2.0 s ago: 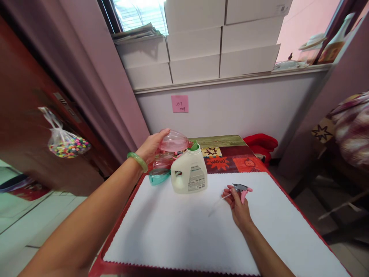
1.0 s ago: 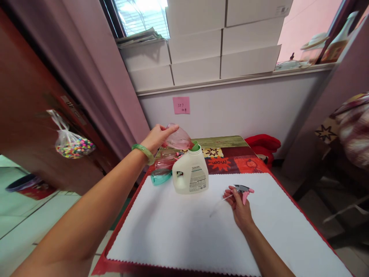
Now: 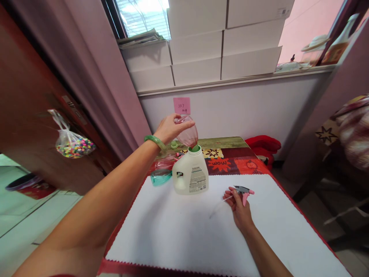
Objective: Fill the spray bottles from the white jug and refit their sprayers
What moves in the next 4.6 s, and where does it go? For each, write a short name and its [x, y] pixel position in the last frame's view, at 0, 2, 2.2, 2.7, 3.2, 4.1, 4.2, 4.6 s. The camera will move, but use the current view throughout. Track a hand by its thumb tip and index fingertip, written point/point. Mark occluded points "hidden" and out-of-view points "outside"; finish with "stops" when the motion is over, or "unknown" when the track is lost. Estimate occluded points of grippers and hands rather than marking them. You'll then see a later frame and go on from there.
translucent pink spray bottle: [187, 132] hidden [165, 183] [182, 197] [183, 200] [193, 209] [193, 211] [192, 214]
pink and grey trigger sprayer with tube: [243, 192] [243, 193] [247, 191] [265, 180] [253, 183] [226, 182] [227, 184] [229, 185]
right hand: [234, 189]/[231, 189] [234, 190]/[231, 190] [237, 185]/[233, 185] [242, 169]/[240, 163] [232, 175]/[230, 168] [217, 186]/[206, 179] [217, 188]/[206, 180] [216, 190]/[206, 186]

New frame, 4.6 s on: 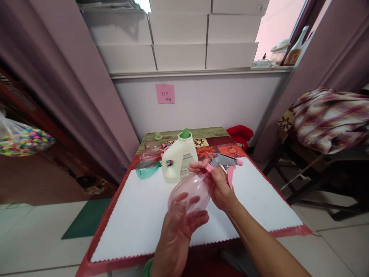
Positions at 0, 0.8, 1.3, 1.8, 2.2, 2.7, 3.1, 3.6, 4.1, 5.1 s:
translucent pink spray bottle: [189, 194] [192, 193] [191, 194] [187, 187] [189, 195] [181, 200] [126, 203] [143, 190] [141, 184] [136, 183]
pink and grey trigger sprayer with tube: [224, 162] [225, 167] [219, 166] [211, 164] [215, 163] [193, 172] [140, 181] [159, 186] [157, 181] hidden
left hand: [188, 202]/[184, 192] [178, 191]/[190, 191] [187, 203]/[172, 184] [180, 192]/[178, 185] [188, 205]/[177, 182] [188, 211]/[168, 190] [127, 213]/[119, 198] [140, 197]/[139, 180] [139, 190]/[139, 176] [178, 161]/[171, 158]
right hand: [213, 167]/[202, 167] [211, 169]/[205, 168] [210, 165]/[202, 168] [202, 164]/[195, 168] [207, 164]/[200, 167] [178, 186]/[174, 178] [197, 201]/[196, 195] [203, 199]/[202, 196] [202, 199]/[201, 198] [185, 167]/[193, 150]

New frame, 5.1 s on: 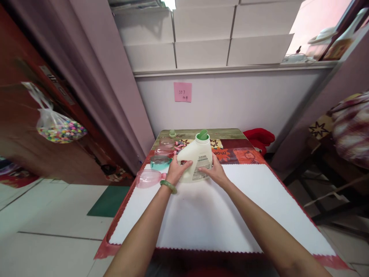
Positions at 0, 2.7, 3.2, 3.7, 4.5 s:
white jug with green spout: [196, 159] [126, 196] stops
right hand: [198, 167]/[207, 151] [226, 189]/[227, 181] [225, 187]/[225, 181] [235, 140]/[225, 160] [227, 126]/[220, 149]

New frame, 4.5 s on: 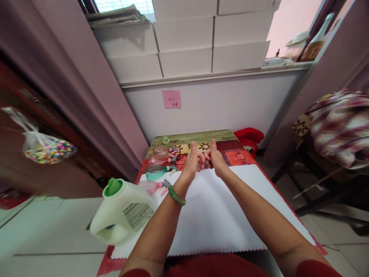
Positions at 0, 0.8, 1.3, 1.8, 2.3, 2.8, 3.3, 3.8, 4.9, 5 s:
translucent pink spray bottle: [148, 187] [148, 187] [168, 187] [186, 176] [192, 185] [191, 180] [192, 182] stops
pink and grey trigger sprayer with tube: [165, 185] [166, 185] [187, 182] [204, 174] [192, 172] [191, 168] [192, 170] [192, 169] stops
left hand: [192, 142]/[203, 163] [168, 191]/[172, 190] [183, 187]/[189, 182] [197, 180]/[200, 174] [200, 181]/[195, 174] [200, 182]/[189, 173] [201, 185]/[190, 178] stops
right hand: [213, 138]/[209, 159] [210, 192]/[212, 196] [206, 193]/[208, 192] [198, 176]/[197, 167] [192, 177]/[194, 177] [189, 172]/[195, 171] [190, 174]/[191, 173] [192, 169]/[198, 162] [187, 163]/[197, 163] [186, 163]/[196, 162]

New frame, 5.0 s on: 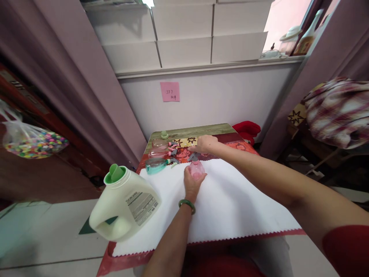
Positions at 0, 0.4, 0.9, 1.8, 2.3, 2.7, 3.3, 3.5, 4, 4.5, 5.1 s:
translucent pink spray bottle: [197, 171] [199, 172] [200, 172] [192, 162] [196, 167] [198, 168] [200, 169] [200, 168] [202, 167] [200, 169] [197, 170]
pink and grey trigger sprayer with tube: [193, 157] [199, 161] [202, 162] [213, 155] [219, 165] [220, 163] [220, 163] [222, 161] [224, 161] [223, 161] [224, 157]
left hand: [204, 174]/[192, 168] [205, 176]/[193, 167] [207, 176]/[194, 167] [188, 168]/[183, 163] [193, 172]/[186, 162] [190, 169]/[191, 169] [190, 171]/[188, 162] [198, 176]/[188, 162] [195, 172]/[189, 163] [190, 170]/[192, 168] [190, 170]/[193, 171]
right hand: [190, 151]/[200, 150] [196, 160]/[190, 148] [204, 162]/[198, 167] [210, 154]/[213, 153] [210, 161]/[215, 164] [213, 165]/[216, 162] [214, 167]/[217, 162] [216, 163]/[219, 160] [217, 164]/[219, 159] [215, 162]/[218, 161] [217, 159]/[218, 155]

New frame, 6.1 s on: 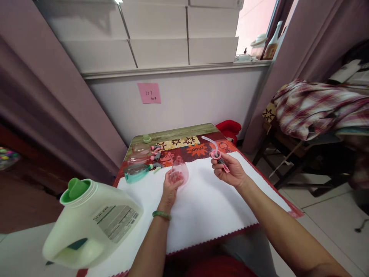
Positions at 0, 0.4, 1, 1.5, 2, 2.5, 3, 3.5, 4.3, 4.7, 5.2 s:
translucent pink spray bottle: [180, 172] [180, 172] [177, 173] [182, 174] [183, 168] [186, 169] stops
pink and grey trigger sprayer with tube: [219, 158] [219, 161] [227, 176] [218, 182] [217, 181] [216, 180] [229, 169] [215, 163] [219, 164] stops
left hand: [182, 180]/[173, 171] [183, 180]/[174, 170] [185, 180]/[172, 172] [188, 181]/[177, 172] [188, 175]/[178, 169] [193, 177]/[178, 166] [191, 177]/[180, 169] [192, 178]/[181, 168] [179, 195]/[169, 185] [172, 203]/[168, 193] [58, 266]/outside
right hand: [216, 152]/[214, 156] [217, 157]/[210, 159] [223, 172]/[221, 174] [214, 179]/[216, 181] [226, 173]/[226, 172] [212, 189]/[211, 175] [226, 174]/[226, 167] [218, 167]/[211, 162] [232, 169]/[235, 161] [232, 175]/[233, 161] [169, 205]/[166, 193]

